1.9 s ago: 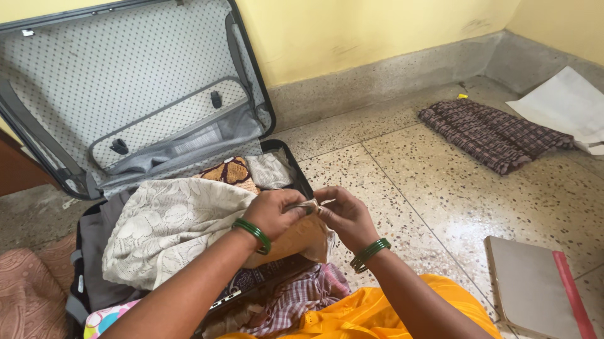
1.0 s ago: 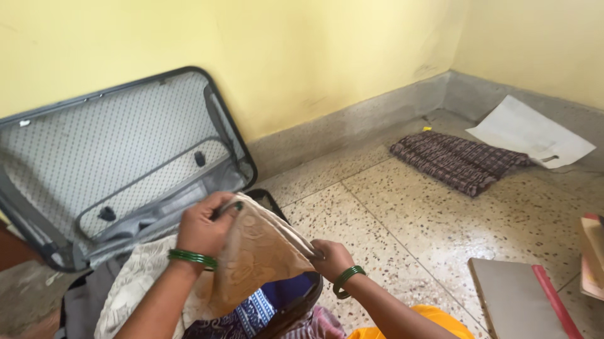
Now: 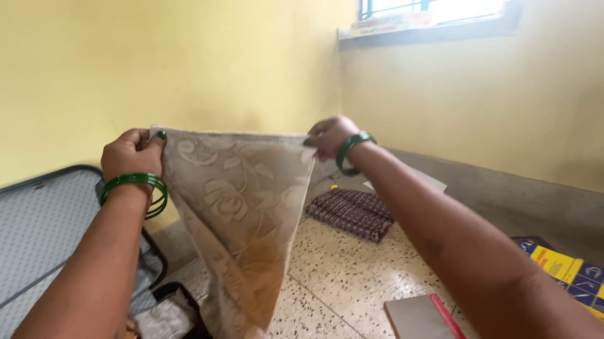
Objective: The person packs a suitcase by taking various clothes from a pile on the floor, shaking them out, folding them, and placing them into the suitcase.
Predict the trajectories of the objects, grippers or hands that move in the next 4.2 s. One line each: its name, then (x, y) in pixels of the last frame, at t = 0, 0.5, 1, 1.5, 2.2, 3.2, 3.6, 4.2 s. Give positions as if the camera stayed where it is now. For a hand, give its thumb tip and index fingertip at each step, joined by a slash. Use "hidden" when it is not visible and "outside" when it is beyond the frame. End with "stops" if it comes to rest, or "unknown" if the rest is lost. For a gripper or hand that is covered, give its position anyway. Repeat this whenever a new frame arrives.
cream floral lace cloth: (241, 221) (288, 172) (292, 177) (278, 183) (260, 196) (272, 210) (281, 212) (124, 212)
left hand: (162, 136)/(154, 139) (197, 111)/(192, 113) (195, 107)/(190, 110) (182, 112)/(179, 115) (176, 123)/(173, 125) (182, 135)/(181, 134) (195, 150)/(194, 144) (67, 200)/(65, 199)
right hand: (304, 143)/(309, 140) (333, 80)/(338, 77) (339, 66)/(341, 65) (323, 86)/(328, 87) (321, 131)/(316, 134) (315, 139)/(318, 128) (313, 135)/(311, 134) (165, 229)/(152, 216)

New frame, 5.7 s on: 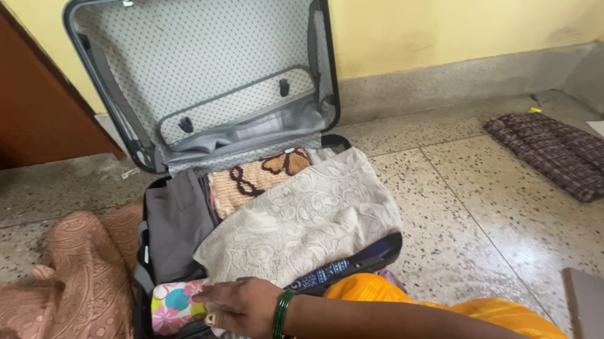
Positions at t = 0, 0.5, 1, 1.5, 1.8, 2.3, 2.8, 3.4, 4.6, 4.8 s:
cream floral lace cloth: (302, 218) (300, 225) (298, 217) (308, 202) (319, 199) (341, 205) (340, 195) (321, 185) (240, 215) (224, 176)
left hand: (216, 270)/(231, 261) (236, 275)/(253, 268) (220, 260)/(241, 250) (174, 226)/(201, 196) (175, 209)/(212, 180) (245, 183)/(249, 184) (231, 156)/(234, 157) (204, 119)/(204, 121) (101, 210)/(116, 204) (60, 181)/(76, 168)
right hand: (215, 318)/(196, 298) (267, 286)/(261, 259) (263, 320)/(244, 282) (278, 284)/(237, 246) (281, 252)/(244, 227) (283, 227)/(263, 205) (317, 214)/(299, 199) (347, 218)/(336, 212) (351, 171)/(341, 167) (354, 126)/(340, 120)

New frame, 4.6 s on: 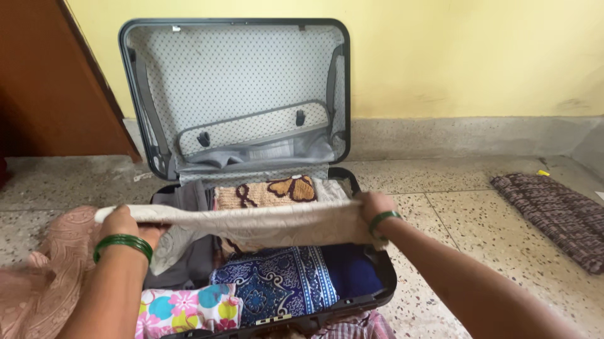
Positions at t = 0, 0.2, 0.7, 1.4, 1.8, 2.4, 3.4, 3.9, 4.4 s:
cream floral lace cloth: (250, 226) (243, 185) (284, 232) (279, 237) (273, 235) (276, 234) (281, 236) (285, 236) (270, 240)
left hand: (123, 199)/(137, 196) (95, 164)/(111, 155) (193, 282)/(198, 274) (192, 291)/(196, 279) (183, 284)/(191, 275) (183, 285)/(192, 277) (172, 279)/(185, 271) (175, 287)/(186, 279) (121, 273)/(133, 258)
right hand: (364, 202)/(354, 196) (373, 158)/(361, 151) (401, 258)/(380, 245) (226, 307)/(221, 272) (235, 301)/(220, 274) (233, 295)/(220, 280) (250, 291)/(231, 290) (257, 293)/(238, 269) (265, 287)/(233, 266)

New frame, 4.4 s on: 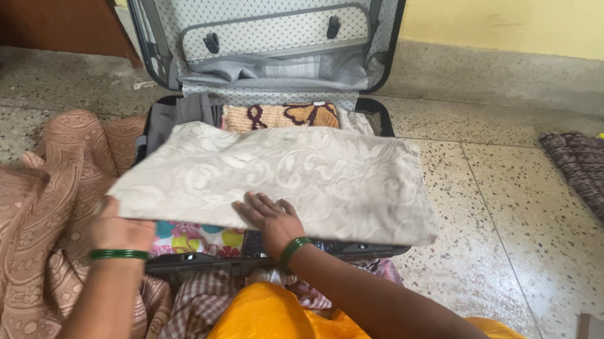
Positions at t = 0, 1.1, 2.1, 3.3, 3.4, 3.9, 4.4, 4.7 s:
cream floral lace cloth: (281, 182) (256, 194) (254, 203) (234, 193) (234, 194) (229, 201) stops
left hand: (107, 197)/(121, 181) (270, 236)/(270, 186) (309, 239)/(325, 213) (290, 214)/(283, 186) (282, 216)/(274, 183) (274, 231)/(281, 190) (266, 234)/(279, 201) (266, 232)/(282, 201)
right hand: (272, 233)/(236, 205) (288, 245)/(277, 224) (357, 218)/(340, 218) (308, 249)/(296, 218) (309, 249)/(297, 214) (335, 242)/(312, 218) (323, 257)/(309, 230) (327, 254)/(304, 237)

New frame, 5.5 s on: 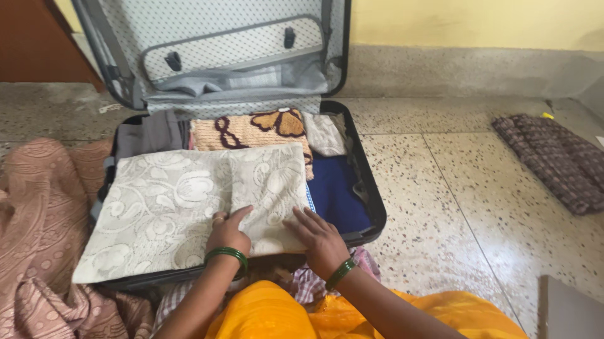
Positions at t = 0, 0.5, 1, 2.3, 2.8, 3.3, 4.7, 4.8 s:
cream floral lace cloth: (200, 207) (199, 212) (200, 211) (213, 205) stops
left hand: (235, 236)/(250, 207) (235, 240)/(245, 212) (285, 227)/(291, 195) (265, 237)/(266, 193) (306, 236)/(301, 202) (297, 225)/(292, 194) (303, 174)/(294, 148) (297, 168)/(288, 144)
right hand: (310, 245)/(287, 223) (306, 250)/(289, 239) (302, 262)/(285, 239) (315, 258)/(313, 220) (322, 227)/(315, 207) (308, 229)/(301, 198) (305, 232)/(295, 212) (305, 232)/(293, 212)

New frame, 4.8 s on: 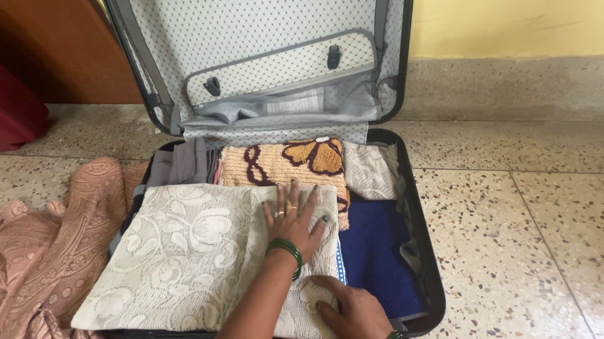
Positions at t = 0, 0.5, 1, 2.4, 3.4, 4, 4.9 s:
cream floral lace cloth: (219, 257) (219, 257) (230, 256) (233, 247) (275, 247) (276, 256) (278, 252)
left hand: (323, 218)/(315, 186) (286, 220)/(269, 193) (143, 276)/(108, 264) (114, 317)/(65, 316) (289, 292)/(291, 264) (297, 321)/(306, 291) (227, 327)/(261, 275)
right hand: (322, 308)/(312, 276) (327, 295)/(326, 256) outside/(259, 312) outside/(244, 321) (309, 282)/(294, 268) (314, 284)/(297, 271) (310, 307)/(308, 261)

